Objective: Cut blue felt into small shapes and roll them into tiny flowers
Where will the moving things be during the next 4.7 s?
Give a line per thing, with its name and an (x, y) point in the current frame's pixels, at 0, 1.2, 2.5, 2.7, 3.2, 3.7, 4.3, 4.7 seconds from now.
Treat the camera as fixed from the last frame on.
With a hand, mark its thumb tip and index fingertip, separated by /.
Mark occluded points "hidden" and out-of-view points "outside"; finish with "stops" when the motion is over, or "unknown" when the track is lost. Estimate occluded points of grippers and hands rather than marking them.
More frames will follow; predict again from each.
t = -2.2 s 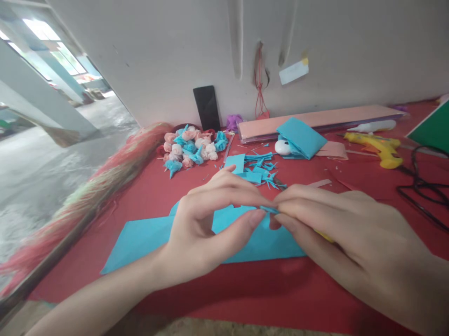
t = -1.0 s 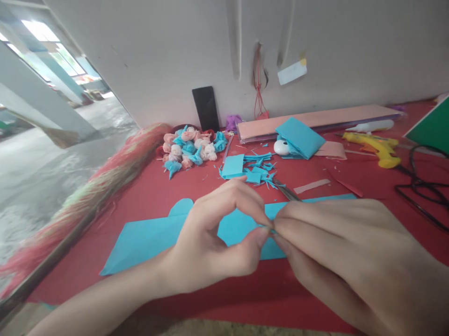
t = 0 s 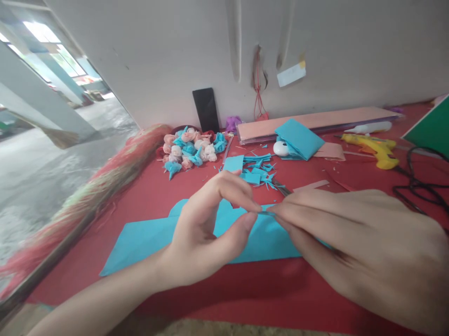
small blue felt flower piece: (266, 212) (271, 221) (264, 253) (260, 255) stops
left hand: (257, 217)/(265, 215) (268, 227)/(273, 226) (195, 217)/(204, 208) (196, 217)/(204, 213) (196, 218)/(203, 218) (198, 217)/(204, 213) (200, 216)/(203, 216) (199, 217)/(203, 217)
right hand: (295, 219)/(294, 242) (283, 220)/(275, 232) (274, 251)/(274, 265) (274, 252)/(272, 265) (271, 251)/(270, 265) stops

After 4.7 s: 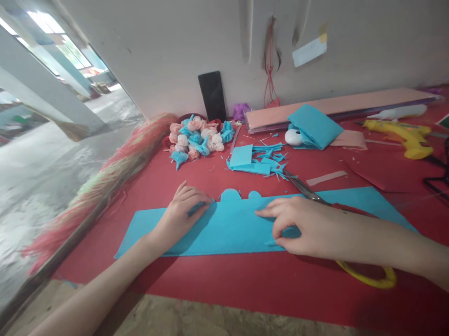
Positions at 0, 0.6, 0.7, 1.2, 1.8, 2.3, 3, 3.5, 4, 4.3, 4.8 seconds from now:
small blue felt flower piece: (272, 243) (272, 244) (272, 244) (263, 221) hidden hidden (345, 178) (323, 173) (325, 172) (325, 172) (324, 177)
round blue felt petal: hidden (201, 202) (202, 201) (225, 193) hidden (349, 164) hidden hidden hidden hidden hidden
left hand: (208, 205)/(211, 205) (207, 200)/(208, 202) (206, 198)/(206, 200) (228, 197)/(228, 194) unknown
right hand: (286, 240)/(284, 253) (286, 240)/(286, 254) (286, 240)/(286, 254) (275, 222)/(270, 236) unknown

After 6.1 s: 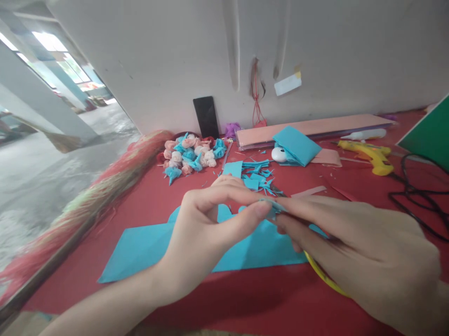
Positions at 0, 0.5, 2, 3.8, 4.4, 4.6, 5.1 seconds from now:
small blue felt flower piece: (274, 207) (271, 208) (272, 211) (280, 234) stops
left hand: (268, 204)/(276, 214) (266, 204)/(273, 215) (246, 189)/(271, 183) (253, 223)/(261, 237) (264, 222)/(264, 229) (263, 222)/(264, 232) (276, 233)/(273, 236)
right hand: (286, 205)/(267, 211) (285, 211)/(266, 216) (281, 217)/(277, 234) (269, 242)/(290, 288) (276, 240)/(262, 252) (273, 236)/(278, 272) (285, 236)/(283, 258)

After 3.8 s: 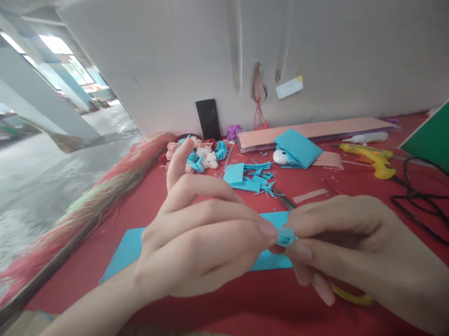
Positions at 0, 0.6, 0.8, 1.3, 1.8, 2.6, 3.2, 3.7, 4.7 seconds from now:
small blue felt flower piece: (285, 237) (286, 234) (287, 235) (287, 237) (282, 236) (276, 236) (278, 242) (276, 236) (283, 246)
left hand: (258, 226)/(268, 240) (268, 225)/(270, 232) (268, 225)/(269, 236) (282, 236)/(278, 239) (280, 233)/(284, 252) (267, 240)/(283, 232) (262, 237)/(276, 245) (265, 233)/(273, 235) (247, 242)/(286, 244)
right hand: (274, 245)/(295, 290) (281, 243)/(267, 255) (278, 239)/(283, 275) (289, 239)/(287, 260) (298, 244)/(280, 258) (296, 243)/(270, 263) (303, 241)/(305, 271) (304, 234)/(288, 256) (289, 248)/(301, 272)

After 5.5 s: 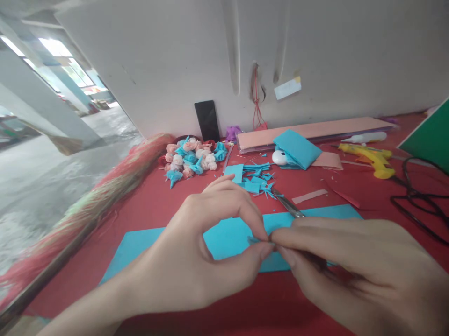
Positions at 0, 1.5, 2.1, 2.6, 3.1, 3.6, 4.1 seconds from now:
small blue felt flower piece: (267, 243) (273, 247) (281, 262) (280, 274) (280, 274) (278, 264) (278, 253)
left hand: (262, 243)/(268, 249) (254, 239)/(277, 244) (265, 253)/(282, 265) (263, 251)/(277, 271) (263, 258)/(274, 273) (248, 257)/(270, 266) (261, 249)/(267, 259)
right hand: (294, 242)/(279, 271) (274, 255)/(287, 285) (282, 264)/(300, 299) (279, 275)/(290, 311) (284, 265)/(291, 309) (279, 264)/(292, 307) (271, 258)/(279, 293)

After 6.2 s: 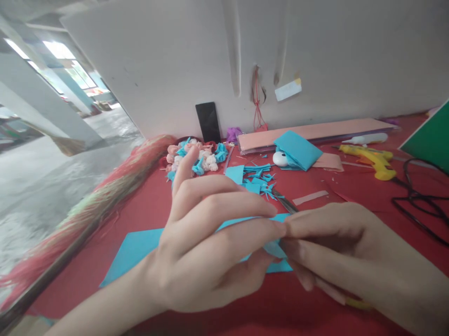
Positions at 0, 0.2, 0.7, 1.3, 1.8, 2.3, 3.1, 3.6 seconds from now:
small blue felt flower piece: (276, 248) (278, 258) (286, 253) (280, 254) (275, 253) (272, 258) (277, 259) (276, 256)
left hand: (257, 233)/(273, 236) (255, 233)/(278, 242) (254, 232)/(276, 250) (269, 243)/(288, 249) (265, 246)/(280, 252) (260, 253)/(280, 259) (268, 252)/(288, 265) (261, 250)/(290, 265)

